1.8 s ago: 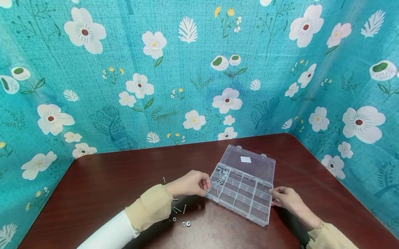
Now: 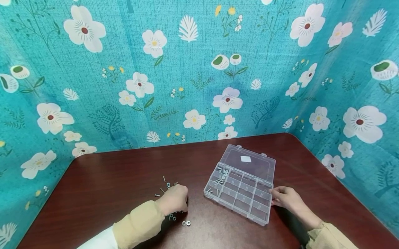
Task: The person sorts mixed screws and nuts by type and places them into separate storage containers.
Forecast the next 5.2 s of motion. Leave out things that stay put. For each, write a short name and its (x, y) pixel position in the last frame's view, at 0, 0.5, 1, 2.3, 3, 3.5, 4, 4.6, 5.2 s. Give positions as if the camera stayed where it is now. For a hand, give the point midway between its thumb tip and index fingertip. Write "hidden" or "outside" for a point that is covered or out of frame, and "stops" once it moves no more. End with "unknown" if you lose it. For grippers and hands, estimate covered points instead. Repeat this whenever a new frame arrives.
long silver screw: (186, 209) (190, 209) (201, 201) (214, 191) (213, 191) (213, 191) (213, 191) (213, 191) hidden
long silver screw: (177, 209) (177, 209) (177, 209) (177, 209) (177, 209) (178, 209) (182, 208) (196, 204) (211, 187)
left hand: (185, 208) (189, 212) (201, 203) (211, 195) (191, 205) (183, 210) (183, 209) (197, 205) (213, 189)

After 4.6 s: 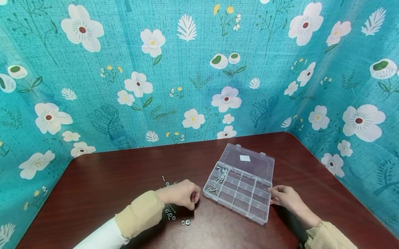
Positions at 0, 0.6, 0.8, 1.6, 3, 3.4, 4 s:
long silver screw: (195, 203) (210, 187) (213, 186) (212, 191) hidden hidden hidden
long silver screw: hidden hidden hidden hidden (178, 200) (187, 205) (202, 193)
left hand: (196, 204) (212, 188) (214, 186) (209, 189) (180, 200) (192, 202) (206, 192)

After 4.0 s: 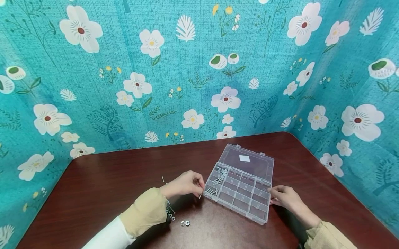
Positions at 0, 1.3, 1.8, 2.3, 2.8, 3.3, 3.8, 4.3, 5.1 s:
long silver screw: (201, 194) (211, 192) hidden hidden hidden hidden hidden hidden hidden
long silver screw: hidden hidden hidden (170, 203) (173, 203) (188, 201) (205, 187) (209, 179) hidden
left hand: (205, 192) (197, 193) (182, 201) (172, 203) (175, 204) (190, 202) (207, 190) (209, 178) (184, 175)

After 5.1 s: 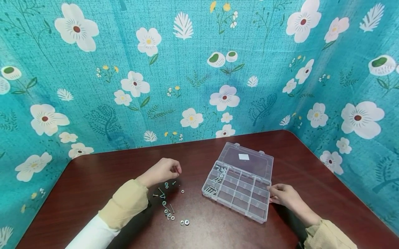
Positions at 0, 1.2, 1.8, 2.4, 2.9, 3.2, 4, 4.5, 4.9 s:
thin silver screw: hidden (163, 180) (165, 184) (184, 186) (204, 188) (211, 189) (211, 191) hidden hidden
left hand: (183, 174) (166, 181) (167, 186) (187, 188) (205, 190) (211, 190) (210, 190) (193, 204) (182, 215)

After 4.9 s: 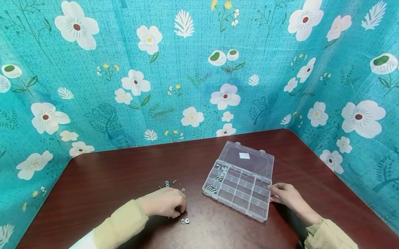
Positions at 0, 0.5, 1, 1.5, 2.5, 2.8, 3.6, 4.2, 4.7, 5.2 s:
small silver nut: (173, 216) (172, 216) (178, 215) (201, 199) (233, 167) (233, 168) (227, 177) stops
large silver lock nut: (187, 221) (187, 221) (187, 221) (187, 221) (187, 221) (187, 221) (187, 221) (187, 221) (188, 219) (200, 210)
left hand: (182, 214) (175, 218) (180, 217) (205, 202) (236, 169) (237, 167) (216, 190) (196, 216) (189, 222) (204, 213)

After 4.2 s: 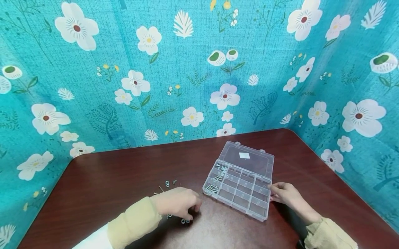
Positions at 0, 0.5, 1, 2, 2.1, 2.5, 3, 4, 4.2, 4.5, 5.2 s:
large silver lock nut: (188, 221) (188, 219) (200, 209) (227, 168) (229, 166) (231, 169) stops
silver hex nut: (183, 221) (183, 221) (183, 221) (183, 221) (183, 221) (183, 221) (183, 221) (183, 221) (183, 221) (184, 219) (193, 218)
left hand: (196, 216) (190, 221) (204, 213) (232, 171) (233, 169) (236, 169) (229, 176) (197, 214) (191, 218) (187, 221) (195, 221)

